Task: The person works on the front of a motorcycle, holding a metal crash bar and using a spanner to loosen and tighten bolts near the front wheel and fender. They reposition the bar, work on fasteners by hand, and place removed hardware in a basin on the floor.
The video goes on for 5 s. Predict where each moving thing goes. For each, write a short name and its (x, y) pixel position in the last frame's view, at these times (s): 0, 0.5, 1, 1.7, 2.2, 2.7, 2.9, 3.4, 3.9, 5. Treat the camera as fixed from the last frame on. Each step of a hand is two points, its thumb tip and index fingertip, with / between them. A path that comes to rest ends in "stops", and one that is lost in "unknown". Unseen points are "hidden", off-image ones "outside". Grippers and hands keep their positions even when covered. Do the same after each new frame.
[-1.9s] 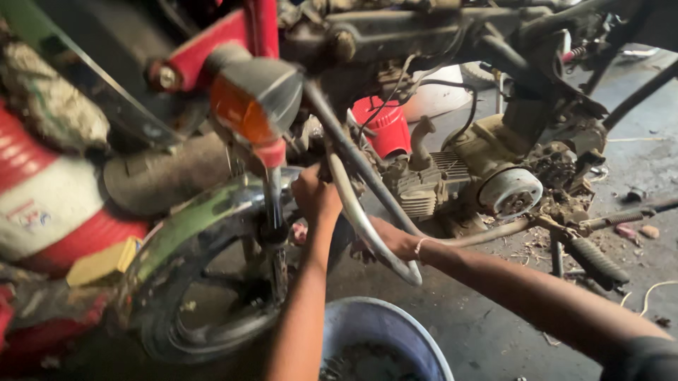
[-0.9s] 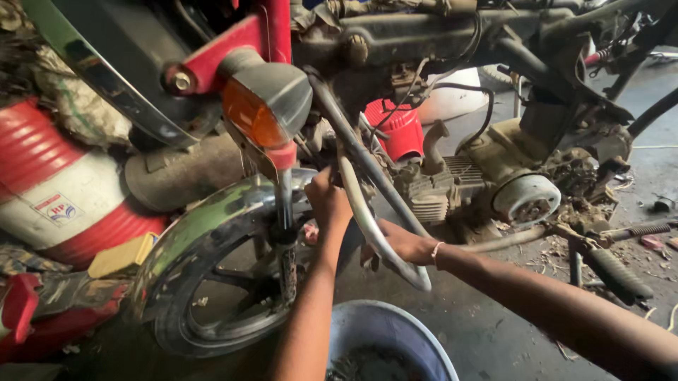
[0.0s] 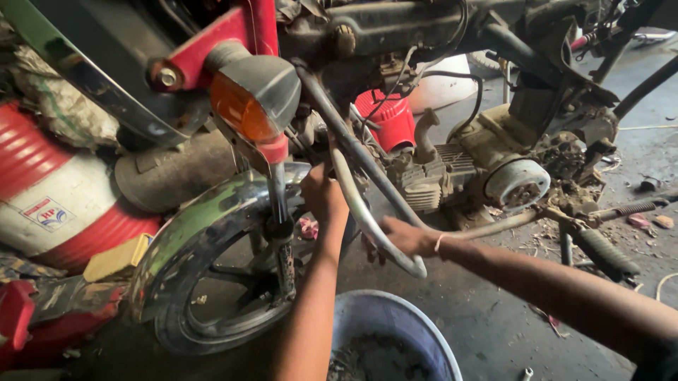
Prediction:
silver ring spanner: hidden (355, 225) (363, 214) (372, 202) (425, 228) (428, 94) (481, 30) (477, 32) outside (402, 203)
left hand: (335, 163)/(337, 165) (343, 155)/(341, 163) (342, 162)/(339, 168) (338, 156)/(334, 152) (345, 163)/(342, 152) (352, 162)/(338, 154) (361, 176)/(342, 164) (335, 161)/(310, 155) (331, 159)/(325, 165) (343, 160)/(338, 145)
right hand: (371, 244)/(371, 249) (350, 246)/(349, 261) (365, 250)/(360, 247) (387, 229)/(376, 224) (456, 249)/(454, 257) (458, 135)/(447, 133) (489, 47)/(483, 25) (523, 53)/(522, 41) outside (434, 214)/(438, 216)

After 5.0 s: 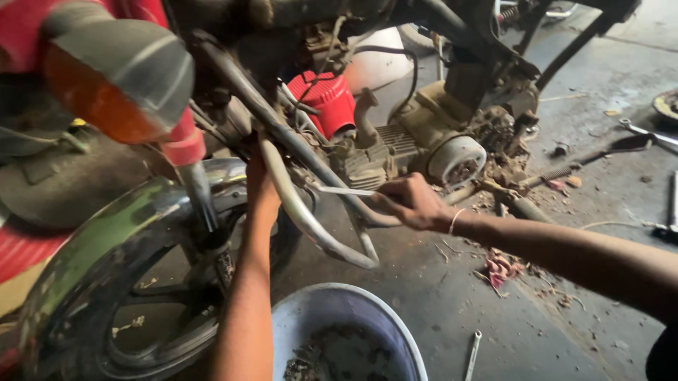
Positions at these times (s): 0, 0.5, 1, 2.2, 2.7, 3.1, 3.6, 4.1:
silver ring spanner: (347, 192) hidden hidden hidden (417, 85) (337, 181) (339, 207) (427, 166)
left hand: (279, 151)/(272, 134) (272, 160)/(269, 160) (272, 157)/(268, 148) (272, 152)/(269, 145) (282, 156)/(272, 146) (284, 154)/(282, 157) (282, 147)/(267, 128) (273, 138)/(269, 127)
right hand: (381, 200)/(385, 201) (527, 167)/(516, 163) (642, 13)/(656, 7) outside (449, 111)/(445, 107) (374, 199)/(370, 190) (365, 226)/(363, 225) (433, 190)/(428, 202)

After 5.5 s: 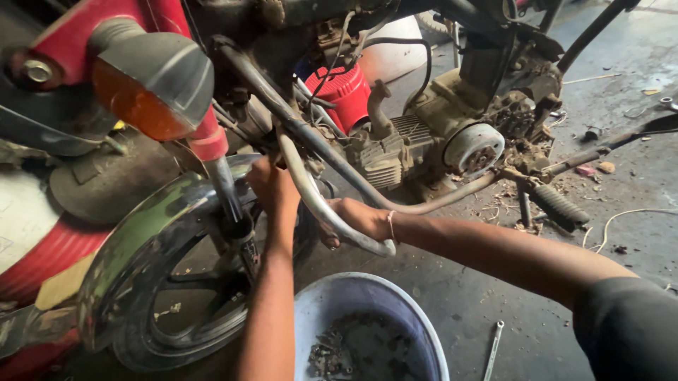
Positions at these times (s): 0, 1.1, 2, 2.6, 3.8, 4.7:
left hand: (293, 151)/(290, 155) (293, 148)/(287, 153) (298, 144)/(289, 151) (292, 151)/(288, 145) (296, 133)/(291, 144) (293, 142)/(292, 149)
right hand: (318, 213)/(325, 226) (311, 213)/(310, 211) (297, 201)/(298, 210) (329, 215)/(317, 206) (312, 203)/(317, 213) (319, 224)/(319, 217)

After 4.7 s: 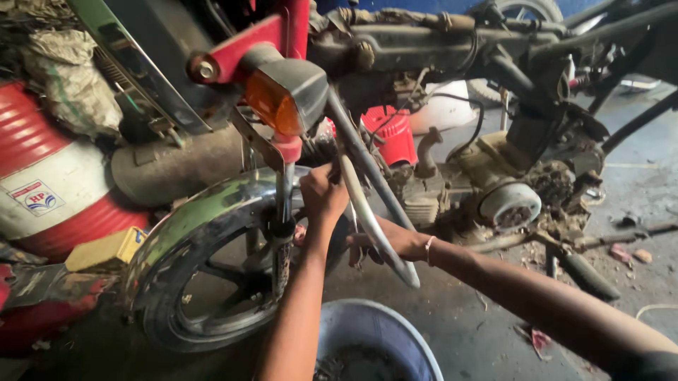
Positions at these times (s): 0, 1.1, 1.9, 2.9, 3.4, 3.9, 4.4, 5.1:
silver ring spanner: hidden hidden hidden (394, 229) (391, 228) (452, 237) hidden hidden
left hand: (348, 164)/(345, 170) (352, 160)/(342, 170) (350, 162)/(340, 173) (345, 172)/(344, 166) (342, 172)/(348, 175) (349, 170)/(350, 172) (374, 189)/(371, 190) (373, 163)/(360, 153)
right hand: (353, 242)/(353, 237) (349, 231)/(349, 243) (362, 242)/(355, 235) (403, 257)/(403, 261) (400, 257)/(403, 264) (445, 281)/(447, 289) (399, 202)/(394, 193) (441, 195)/(427, 177)

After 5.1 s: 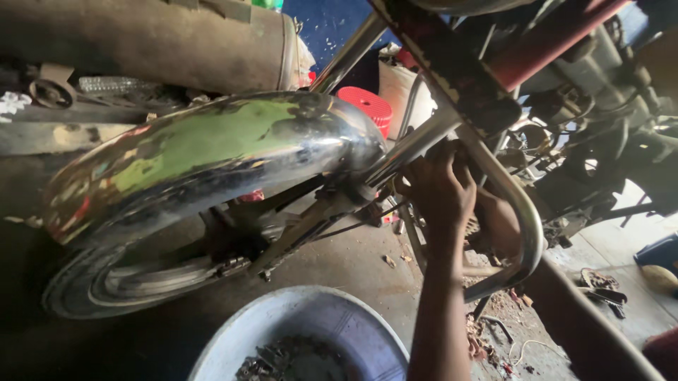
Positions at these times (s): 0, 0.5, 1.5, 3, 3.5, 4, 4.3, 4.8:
silver ring spanner: hidden hidden outside outside outside (470, 320) (493, 224) (453, 217)
left hand: (463, 159)/(453, 142) (460, 154)/(453, 130) (455, 147)/(441, 139) (441, 151)/(430, 139) unknown
right hand: (470, 212)/(463, 191) (455, 190)/(460, 171) (447, 193)/(444, 193) (497, 225)/(501, 214) outside (480, 366)/(474, 372) (493, 254)/(486, 264) (440, 213)/(429, 210)

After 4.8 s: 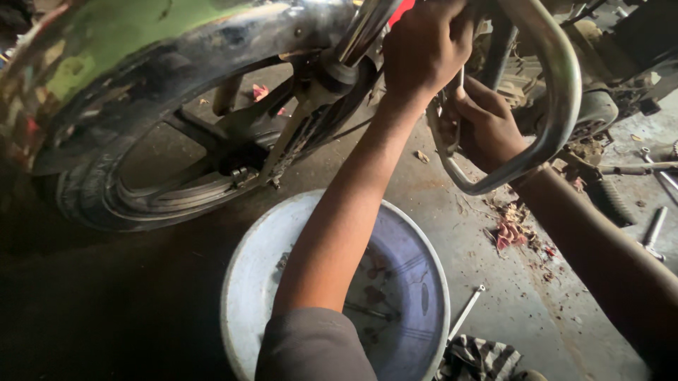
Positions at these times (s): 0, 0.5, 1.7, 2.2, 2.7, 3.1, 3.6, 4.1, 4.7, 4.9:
silver ring spanner: (460, 90) (448, 99) (481, 80) (489, 70) (457, 92) (463, 94) (470, 89) (471, 92) (473, 91) (455, 86)
left hand: (471, 9)/(462, 3) (474, 5)/(468, 1) outside (480, 4)/(460, 3) outside outside unknown
right hand: (458, 89)/(445, 88) (445, 88)/(434, 88) (471, 105)/(456, 102) (485, 101)/(468, 101) (447, 111)/(440, 121) (451, 116)/(445, 125) (462, 120)/(454, 127) (457, 124)/(450, 145) (465, 107)/(455, 112) (446, 117)/(440, 121)

